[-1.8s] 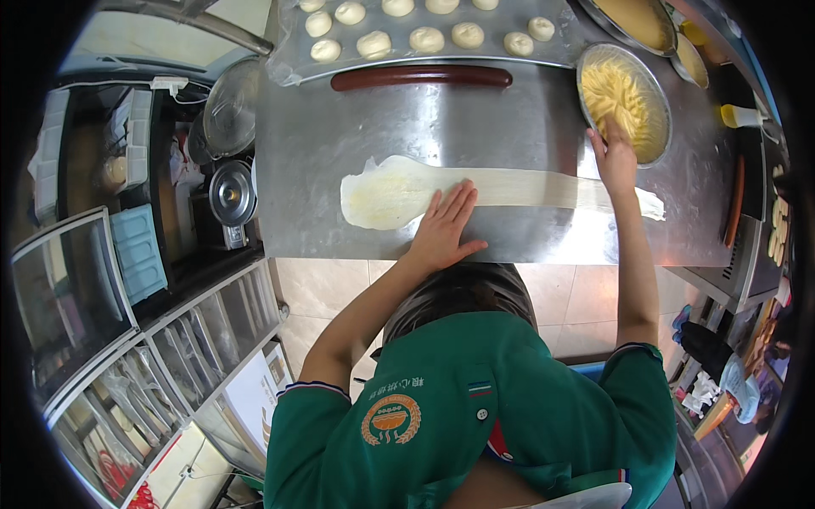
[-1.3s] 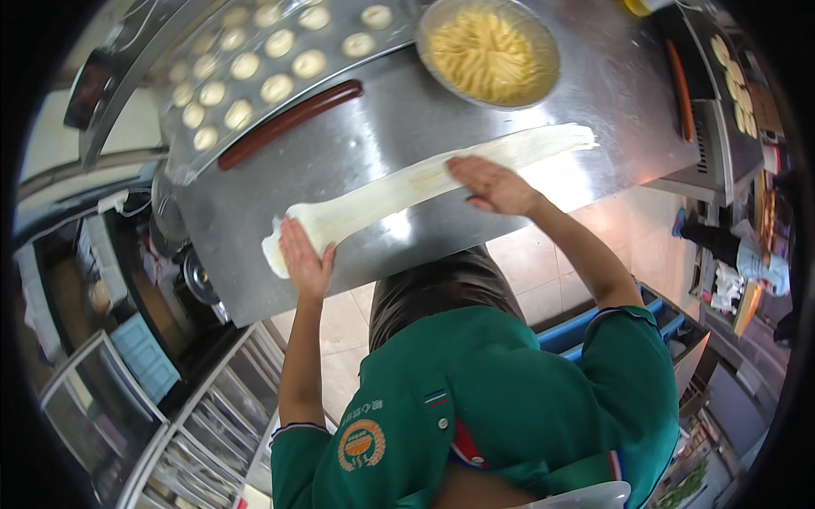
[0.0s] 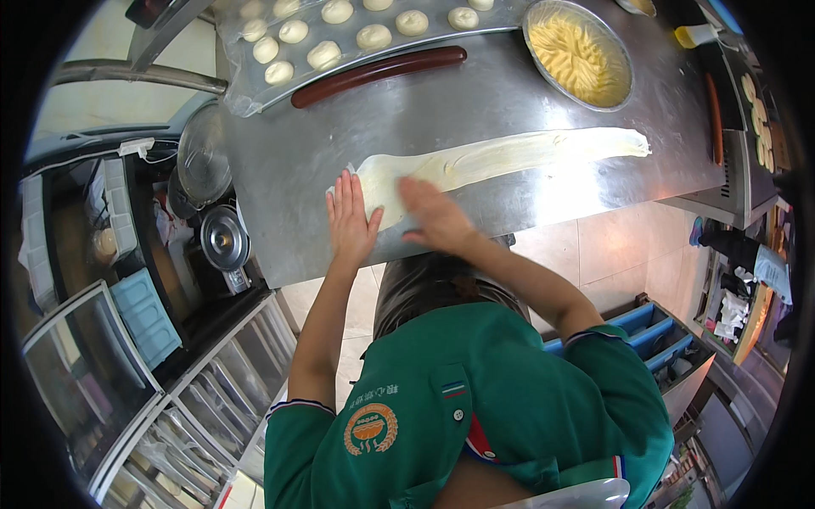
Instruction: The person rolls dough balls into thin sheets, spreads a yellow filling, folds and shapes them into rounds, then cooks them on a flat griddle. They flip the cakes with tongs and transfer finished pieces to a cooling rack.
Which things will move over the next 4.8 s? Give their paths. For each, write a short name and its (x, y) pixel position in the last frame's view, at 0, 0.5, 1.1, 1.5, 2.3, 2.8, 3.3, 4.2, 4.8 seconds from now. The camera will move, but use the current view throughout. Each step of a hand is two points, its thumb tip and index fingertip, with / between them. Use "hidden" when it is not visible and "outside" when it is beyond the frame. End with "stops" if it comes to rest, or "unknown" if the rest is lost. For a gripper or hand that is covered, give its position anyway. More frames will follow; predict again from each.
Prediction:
piece of white dough: (484, 158) (488, 158) (502, 156) (483, 159) (480, 159) (487, 157) (477, 159) (450, 168) (434, 173)
left hand: (380, 210)/(352, 176) (410, 247)/(395, 206) (403, 273)/(402, 259) (417, 289)/(409, 265) (440, 288)/(443, 257) (479, 189)/(467, 144) (354, 204)/(321, 181) (357, 203)/(324, 181) (397, 210)/(377, 166)
right hand: (411, 227)/(406, 179) (588, 146)/(618, 126) (631, 147)/(644, 138) (634, 145)/(637, 137) (631, 144)/(628, 137) (613, 162)/(608, 144) (587, 163)/(579, 145) (529, 175)/(534, 141) (500, 162)/(516, 139)

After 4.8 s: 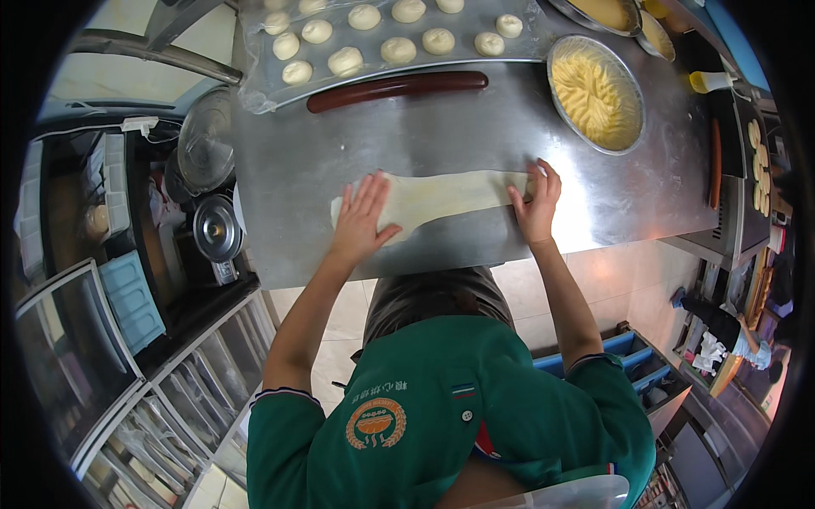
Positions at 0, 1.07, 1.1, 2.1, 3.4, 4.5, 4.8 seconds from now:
piece of white dough: (439, 195) (375, 212) (374, 213) (363, 215) (339, 244) (379, 191) (381, 195)
left hand: (399, 227)/(385, 181) (363, 265)/(351, 221) (361, 268)/(350, 224) (371, 267)/(354, 219) (346, 265)/(348, 233) (355, 195)/(359, 195) (376, 201)/(378, 197)
right hand: (506, 192)/(524, 171) (398, 220)/(399, 205) (397, 219)/(397, 207) (373, 223)/(368, 209) (367, 225)/(360, 200) (402, 197)/(402, 190) (388, 198)/(385, 192)

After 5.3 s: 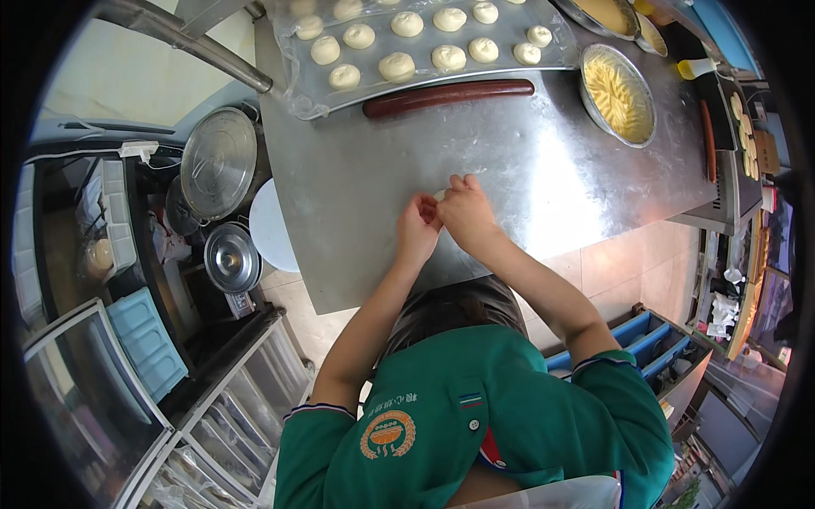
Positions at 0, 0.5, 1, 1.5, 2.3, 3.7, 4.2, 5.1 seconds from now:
piece of white dough: (439, 199) (439, 198) (431, 193) (428, 202) (484, 211) (556, 149) stops
thick dark brown rolling pin: (448, 94) (448, 94) (448, 94) (448, 94) (448, 94) (448, 124) (599, 147) (628, 128)
metal tray of dough balls: (420, 33) (420, 33) (420, 33) (420, 33) (420, 33) (420, 33) (430, 23) (452, 137)
left hand: (443, 212)/(434, 202) (441, 206)/(434, 182) (432, 199)/(424, 180) (408, 189)/(413, 172) (480, 245)/(462, 191) (409, 221)/(391, 187) (458, 93)/(456, 73) (402, 175)/(362, 157)
right hand: (453, 214)/(452, 217) (452, 210)/(448, 205) (433, 213)/(431, 203) (431, 240)/(423, 244) (469, 207)/(466, 194) (463, 150)/(468, 119) (595, 171)/(610, 163) (581, 139)/(600, 108)

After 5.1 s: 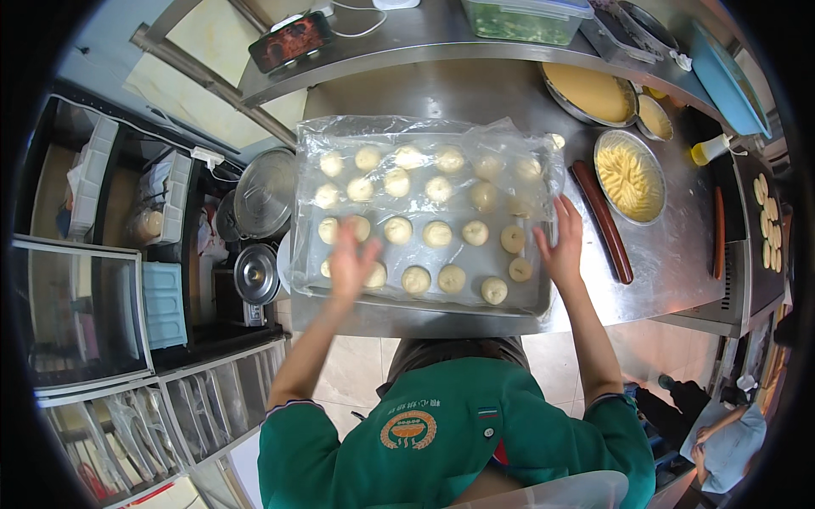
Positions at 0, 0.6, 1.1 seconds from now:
clear plastic sheet: (427, 165) (419, 229) (416, 224)
left hand: (375, 242)/(350, 222) (275, 240)/(276, 239) (341, 283)/(327, 234)
right hand: (536, 230)/(555, 200) (589, 278)/(584, 287) (519, 304)/(525, 248)

